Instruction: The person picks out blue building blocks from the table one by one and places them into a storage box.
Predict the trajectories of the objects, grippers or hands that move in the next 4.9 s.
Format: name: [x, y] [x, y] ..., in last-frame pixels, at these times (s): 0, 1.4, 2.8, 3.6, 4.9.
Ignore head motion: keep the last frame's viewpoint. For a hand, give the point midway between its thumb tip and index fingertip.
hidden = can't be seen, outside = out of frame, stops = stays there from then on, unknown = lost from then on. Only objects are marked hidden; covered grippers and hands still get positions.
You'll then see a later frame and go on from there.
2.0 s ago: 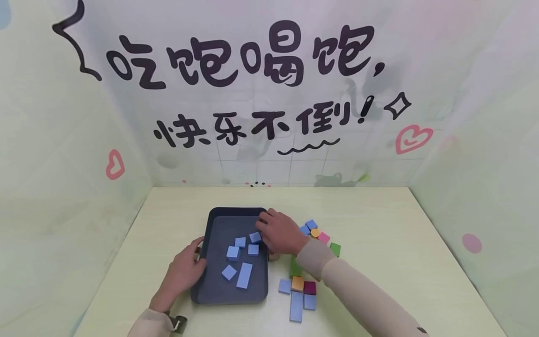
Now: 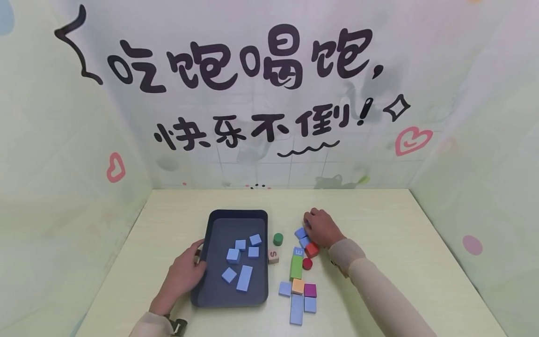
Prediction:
blue square block: [306, 226] hidden hidden [253, 277] [253, 277]
right hand: [298, 225] [238, 274] [238, 274] [275, 233] [282, 231]

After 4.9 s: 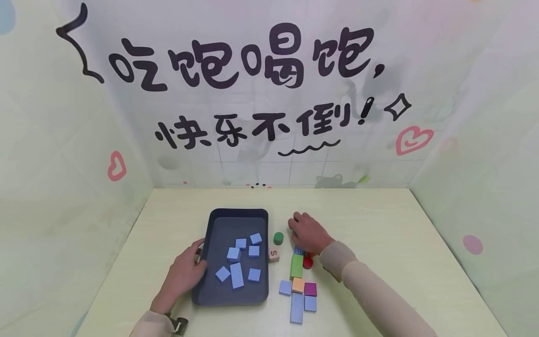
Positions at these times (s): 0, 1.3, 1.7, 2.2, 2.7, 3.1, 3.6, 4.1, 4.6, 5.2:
blue square block: [295, 232] hidden hidden hidden hidden [254, 259] stops
right hand: [283, 231] [239, 257] [236, 267] [238, 267] [238, 263] [248, 254] [275, 247] [289, 247] [289, 251] [285, 249]

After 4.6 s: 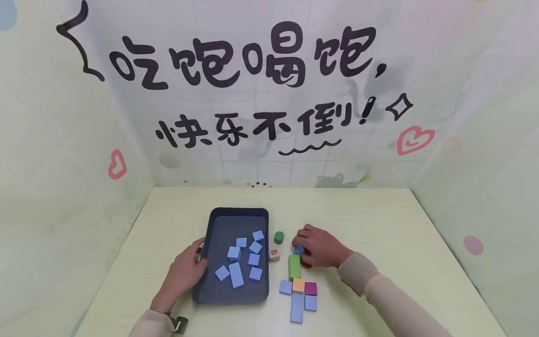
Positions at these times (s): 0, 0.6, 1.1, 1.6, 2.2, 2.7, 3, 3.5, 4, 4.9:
blue block with letter E: [299, 249] [297, 250] [290, 244] [267, 261] [246, 295] [247, 291] stops
right hand: [289, 250] [285, 249] [277, 245] [255, 262] [234, 296] [237, 289] [254, 256] [286, 231] [292, 232] [295, 234]

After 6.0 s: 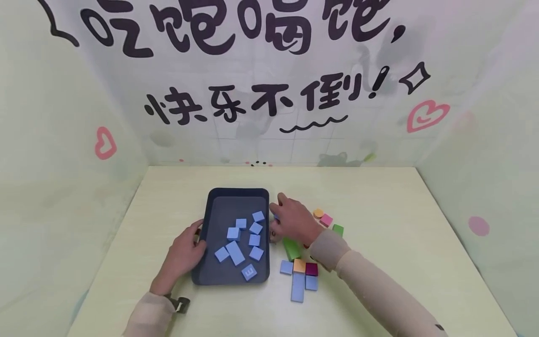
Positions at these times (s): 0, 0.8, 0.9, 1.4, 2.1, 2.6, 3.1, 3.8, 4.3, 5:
blue square block: [276, 220] [245, 212] [244, 213] [244, 213] [248, 212] stops
long blue rectangular block: [297, 287] [297, 287] [297, 287] [297, 287] [297, 287] [297, 287] [297, 288] [297, 278] [296, 276] [279, 267]
right hand: [266, 217] [238, 213] [238, 214] [240, 216] [256, 231] [279, 273] [285, 301] [286, 289] [285, 286] [268, 270]

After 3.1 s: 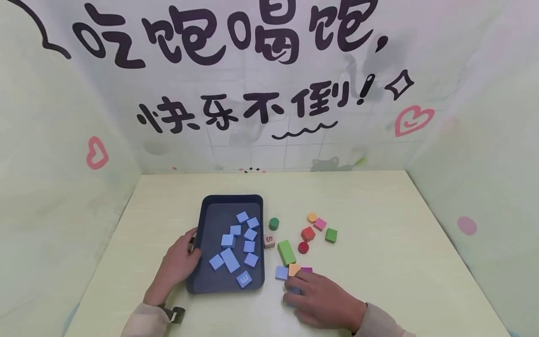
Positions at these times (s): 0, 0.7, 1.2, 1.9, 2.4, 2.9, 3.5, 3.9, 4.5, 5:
long blue rectangular block: [292, 292] [292, 282] [291, 280] [273, 272] [240, 276] [216, 283] stops
right hand: [280, 305] [281, 293] [280, 290] [262, 275] [230, 279] [206, 284] [207, 282] [224, 280] [265, 289] [286, 290]

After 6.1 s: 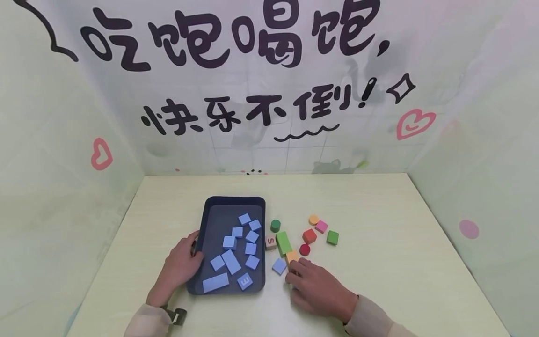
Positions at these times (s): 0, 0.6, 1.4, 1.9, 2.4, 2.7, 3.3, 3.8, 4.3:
blue square block: [293, 286] hidden hidden [238, 252] stops
right hand: [281, 287] [250, 268] [228, 255] [230, 252] [252, 247] [262, 255] [267, 269] [265, 266] [262, 260]

